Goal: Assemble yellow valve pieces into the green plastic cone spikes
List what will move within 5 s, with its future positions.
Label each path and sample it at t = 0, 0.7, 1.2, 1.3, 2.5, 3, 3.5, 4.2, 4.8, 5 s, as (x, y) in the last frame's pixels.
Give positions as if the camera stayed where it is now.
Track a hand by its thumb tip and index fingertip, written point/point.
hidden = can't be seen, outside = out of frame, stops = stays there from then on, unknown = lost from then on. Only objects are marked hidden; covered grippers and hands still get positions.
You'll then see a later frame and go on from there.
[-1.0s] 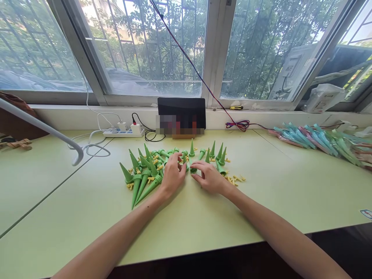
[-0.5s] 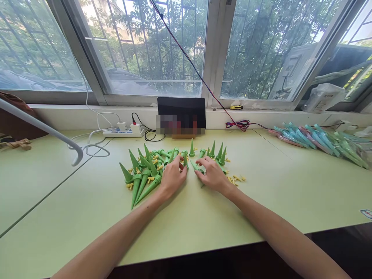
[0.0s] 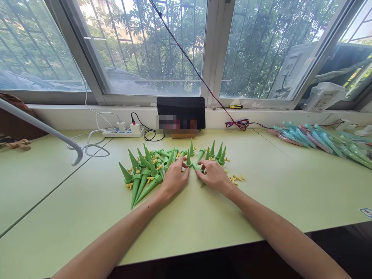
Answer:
green plastic cone spike: (197, 167) (199, 172) (197, 171) (196, 171) (188, 170) (181, 168) (182, 172) (192, 167) (198, 178) (199, 179)
left hand: (188, 168)/(188, 160) (188, 170)/(191, 158) (191, 167)/(191, 164) (192, 167)/(192, 166) (192, 161)/(184, 166) (182, 156)/(177, 161) (186, 159)/(180, 165) (196, 170)/(190, 173) (201, 180)/(202, 181) (202, 181)/(203, 182)
right hand: (198, 170)/(198, 167) (191, 176)/(195, 173) (193, 174)/(193, 169) (192, 174)/(191, 170) (191, 176)/(188, 161) (192, 178)/(188, 164) (201, 166)/(195, 163) (199, 171)/(196, 173) (194, 179)/(184, 173) (192, 179)/(183, 171)

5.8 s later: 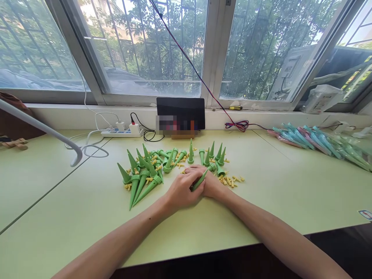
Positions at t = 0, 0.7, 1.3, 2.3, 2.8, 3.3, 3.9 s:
green plastic cone spike: (199, 181) (190, 165) (190, 175) stops
left hand: (203, 183)/(204, 182) (194, 169)/(191, 171) (192, 164)/(189, 168) stops
right hand: (191, 182)/(187, 182) (192, 176)/(187, 182) (192, 174)/(191, 179) (193, 167)/(192, 170) stops

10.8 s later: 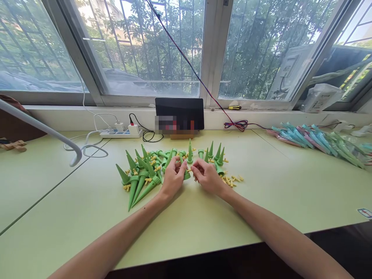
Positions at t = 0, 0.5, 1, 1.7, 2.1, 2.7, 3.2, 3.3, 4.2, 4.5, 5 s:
green plastic cone spike: (186, 172) (185, 169) (187, 174) (193, 164) (192, 166) (193, 167) (192, 165) stops
left hand: (188, 161)/(184, 164) (190, 162)/(185, 163) (188, 162)/(189, 166) (197, 175)/(195, 156) (198, 177)/(196, 156) (198, 175)/(196, 161) (197, 176)/(193, 173) (197, 176)/(193, 173) (197, 173)/(195, 164) stops
right hand: (191, 167)/(193, 172) (188, 170)/(192, 172) (190, 170)/(196, 179) (195, 163)/(197, 169) (193, 169)/(195, 172) (194, 169)/(196, 173) (193, 167)/(195, 170) (193, 167)/(195, 170) (192, 165)/(196, 174) stops

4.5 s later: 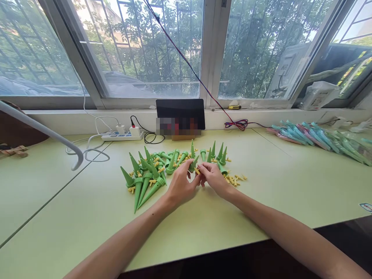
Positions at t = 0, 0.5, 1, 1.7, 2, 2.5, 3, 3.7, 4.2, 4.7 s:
left hand: (200, 173)/(199, 164) (199, 175)/(199, 164) (198, 173)/(197, 164) (198, 175)/(199, 163) (197, 177)/(198, 163) (196, 176)/(198, 161) (198, 174)/(199, 161) (197, 173)/(197, 161) (201, 172)/(199, 160) (190, 163)/(195, 161)
right hand: (196, 164)/(199, 174) (194, 166)/(197, 174) (195, 166)/(197, 171) (192, 172)/(196, 173) (192, 172)/(196, 174) (192, 171)/(195, 177) (192, 167)/(194, 179) (194, 166)/(194, 174) (197, 163)/(198, 172) (199, 162)/(199, 168)

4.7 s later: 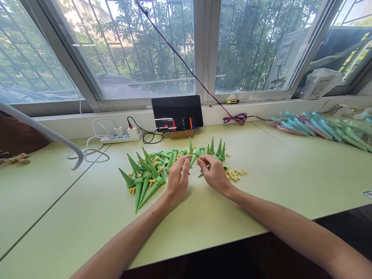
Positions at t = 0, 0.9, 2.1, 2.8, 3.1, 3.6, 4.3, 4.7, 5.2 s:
green plastic cone spike: (194, 158) (195, 158) (192, 170) (192, 172) (191, 170) (193, 172) stops
left hand: (188, 160)/(194, 158) (195, 164)/(195, 162) (193, 160)/(194, 158) (193, 159)/(194, 164) (193, 159)/(192, 166) (194, 161)/(193, 165) (196, 165)/(196, 164) (197, 161)/(194, 166) (196, 162)/(193, 167)
right hand: (197, 159)/(198, 165) (198, 156)/(201, 169) (195, 159)/(203, 171) (196, 163)/(202, 173) (196, 164)/(203, 173) (197, 162)/(202, 174) (194, 163)/(204, 171) (196, 162)/(202, 174) (197, 164)/(201, 173)

